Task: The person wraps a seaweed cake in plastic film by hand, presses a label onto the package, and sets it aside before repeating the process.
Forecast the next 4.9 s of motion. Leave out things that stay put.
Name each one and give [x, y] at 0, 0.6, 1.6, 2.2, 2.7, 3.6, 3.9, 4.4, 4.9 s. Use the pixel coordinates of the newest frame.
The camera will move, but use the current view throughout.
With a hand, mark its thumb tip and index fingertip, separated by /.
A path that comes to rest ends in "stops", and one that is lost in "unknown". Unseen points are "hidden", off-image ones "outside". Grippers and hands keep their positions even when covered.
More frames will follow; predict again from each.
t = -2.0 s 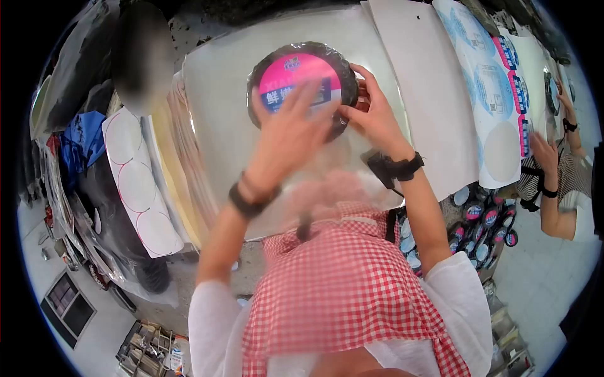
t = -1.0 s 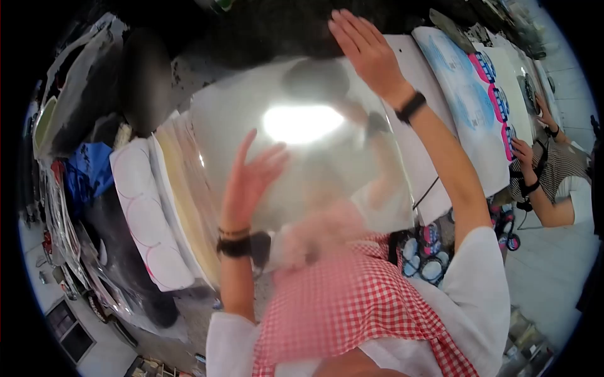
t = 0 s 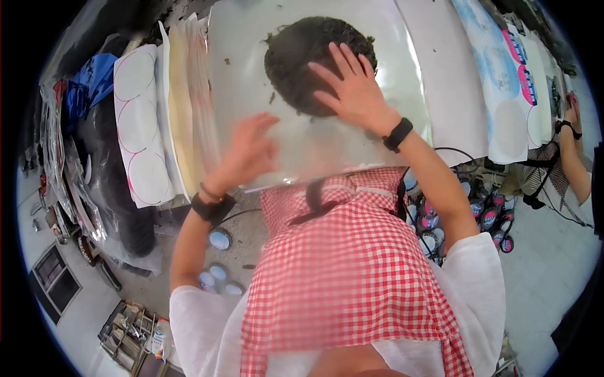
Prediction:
round seaweed cake: [319, 66] [323, 64] [321, 49] [318, 52] [321, 55] [318, 50] [326, 55] stops
clear plastic film sheet: [316, 90] [322, 80] [317, 61] [320, 59] [323, 70] [303, 77] [296, 74] [291, 71] [291, 73]
left hand: [275, 158]/[269, 150] [289, 72]/[283, 72] [324, 73]/[322, 50] [321, 57]/[309, 42] [332, 55]/[312, 26] [321, 48]/[338, 37] [334, 51]/[334, 47] stops
right hand: [318, 94]/[313, 64] [343, 102]/[341, 99] [331, 71]/[329, 49] [322, 62]/[330, 42] [322, 63]/[324, 37] [330, 66]/[343, 31] [402, 48]/[412, 35] [490, 73]/[500, 71] [488, 76]/[489, 70]

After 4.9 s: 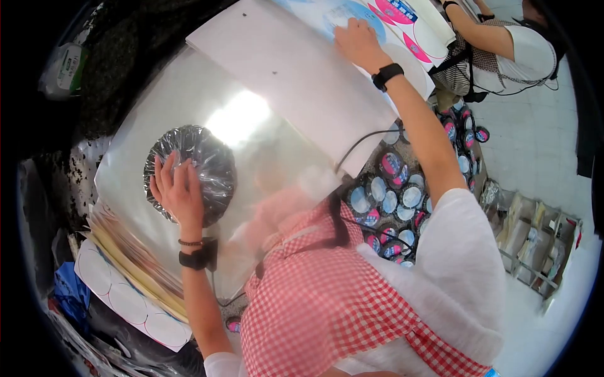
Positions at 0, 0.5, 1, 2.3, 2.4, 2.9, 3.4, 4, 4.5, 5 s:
round seaweed cake: [190, 175] [189, 177] [189, 176] [185, 186] [186, 186] [190, 175] [185, 183] [156, 181] [177, 174] [177, 178]
clear plastic film sheet: [190, 175] [189, 177] [189, 176] [185, 186] [186, 186] [190, 175] [185, 183] [156, 181] [177, 174] [177, 178]
round light blue label: [349, 24] [349, 21] [351, 26] [173, 153] [169, 163] [178, 182] [182, 175] hidden hidden hidden
left hand: [190, 168]/[188, 161] [189, 168]/[187, 161] [190, 168]/[188, 161] [190, 170]/[176, 161] [193, 174]/[182, 163] [179, 188]/[166, 179] [149, 222]/[142, 202] [109, 301]/[102, 310] [131, 315]/[112, 319] [142, 300]/[128, 301]
right hand: [343, 42]/[341, 34] [340, 38]/[341, 34] [341, 45]/[342, 37] [216, 172]/[181, 174] [213, 172]/[181, 182] [166, 176]/[155, 152] [179, 217]/[153, 200] [194, 191]/[166, 202] [213, 205]/[191, 203] [212, 206]/[189, 206]

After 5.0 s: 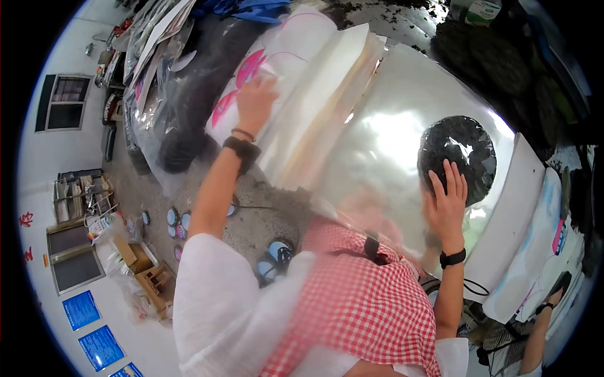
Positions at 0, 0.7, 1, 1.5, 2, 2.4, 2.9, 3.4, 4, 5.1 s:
round seaweed cake: hidden hidden hidden hidden hidden hidden hidden [527, 94] [446, 185] [445, 167]
clear plastic film sheet: hidden hidden hidden hidden hidden hidden hidden [416, 163] [416, 163] [406, 178]
round pink and blue label: [226, 108] [226, 108] [226, 108] [234, 130] [124, 123] [520, 185] [513, 168] hidden hidden hidden
left hand: [276, 95]/[271, 76] [284, 104]/[285, 84] [295, 140]/[294, 132] [254, 133]/[251, 130] [125, 141]/[133, 131] [442, 173]/[461, 164] [443, 126]/[437, 109] [324, 73]/[378, 55] [415, 150]/[411, 129] [376, 194]/[370, 188]
right hand: [433, 192]/[433, 172] [434, 193]/[434, 173] [433, 193]/[433, 172] [434, 192]/[433, 170] [465, 193]/[491, 179] [460, 187]/[484, 171] [474, 193]/[488, 168] [525, 98]/[528, 79] [467, 222]/[482, 199] [432, 191]/[436, 178]

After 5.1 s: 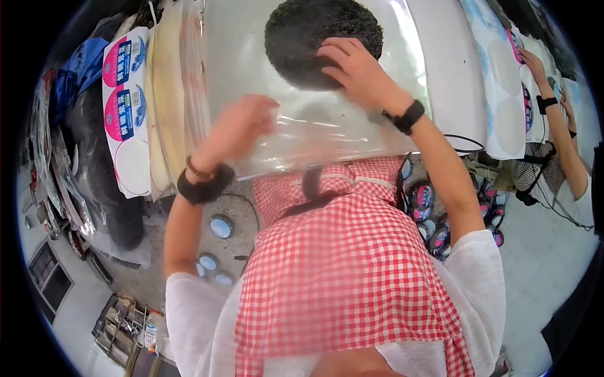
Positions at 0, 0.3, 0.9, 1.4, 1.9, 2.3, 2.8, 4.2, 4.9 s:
round seaweed cake: [323, 41] [327, 38] [324, 28] [324, 27] [320, 23] [318, 33] [327, 30] [333, 31] [334, 31]
clear plastic film sheet: [316, 85] [316, 56] [319, 39] [320, 37] [316, 34] [313, 56] [318, 55] [298, 67] [295, 67]
left hand: [272, 121]/[264, 120] [330, 64]/[305, 44] [328, 51]/[318, 24] [324, 41]/[317, 28] [330, 29]/[317, 7] [332, 46]/[319, 17] [324, 23]/[331, 4] [337, 30]/[338, 21] [336, 28]/[337, 19]
right hand: [328, 73]/[322, 58] [349, 68]/[355, 66] [331, 54]/[335, 30] [328, 45]/[341, 28] [328, 32]/[340, 2] [324, 43]/[326, 21] [335, 38]/[338, 9] [467, 17]/[474, 15] [468, 20]/[479, 19]

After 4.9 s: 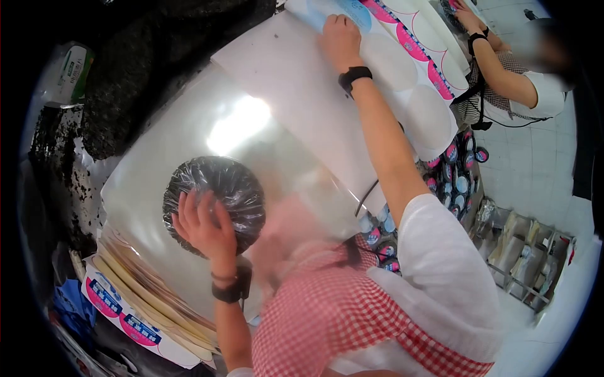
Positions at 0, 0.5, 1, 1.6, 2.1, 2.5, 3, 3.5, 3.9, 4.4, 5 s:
round seaweed cake: [214, 206] [214, 210] [214, 207] [214, 208] [215, 211] [213, 216] [211, 221] [213, 226] [212, 241] [207, 214] [206, 221]
clear plastic film sheet: [214, 206] [214, 210] [214, 207] [214, 208] [215, 211] [213, 216] [211, 221] [213, 226] [212, 241] [207, 214] [206, 221]
round light blue label: [340, 13] [337, 12] [342, 13] [346, 10] [495, 14] [196, 247] [199, 247] [204, 251] [203, 310] hidden hidden
left hand: [213, 202]/[207, 192] [216, 202]/[208, 192] [217, 203]/[208, 192] [217, 203]/[207, 193] [214, 201]/[192, 188] [222, 206]/[209, 195] [211, 222]/[181, 209] [173, 266]/[162, 242] [226, 278]/[209, 264] [152, 316]/[149, 316] [142, 353]/[144, 350]
right hand: [321, 32]/[332, 22] [325, 20]/[329, 15] [321, 37]/[339, 19] [323, 25]/[328, 22] [479, 14]/[474, 6] [247, 210]/[210, 224] [196, 213]/[179, 186] [208, 256]/[184, 245] [237, 229]/[228, 199] [243, 250]/[215, 236] [244, 245]/[215, 233]

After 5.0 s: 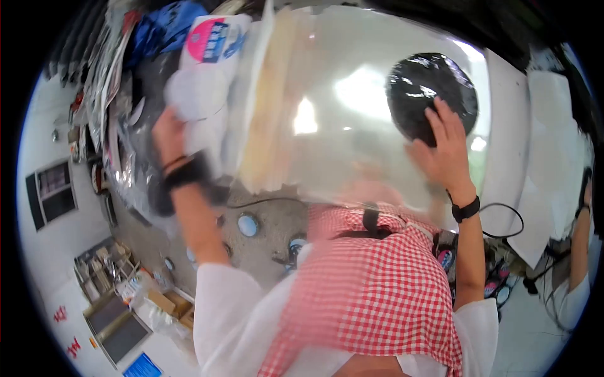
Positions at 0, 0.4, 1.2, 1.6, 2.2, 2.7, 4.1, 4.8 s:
round seaweed cake: hidden hidden hidden [511, 37] [429, 126] [418, 118] [423, 104] [420, 100]
round pink and blue label: [193, 94] [302, 23] [406, 93] hidden hidden hidden hidden hidden
left hand: [172, 112]/[177, 112] [341, 112]/[337, 79] [365, 74]/[372, 62] [282, 86]/[348, 47] [373, 96]/[365, 78] [400, 113]/[393, 89] [429, 140]/[415, 103] [414, 122]/[414, 95]
right hand: [422, 141]/[429, 110] [461, 121]/[474, 99] [474, 129]/[472, 90] [508, 44]/[509, 25] [449, 160]/[442, 140] [439, 126]/[460, 109] [433, 126]/[441, 118] [413, 180]/[428, 162]

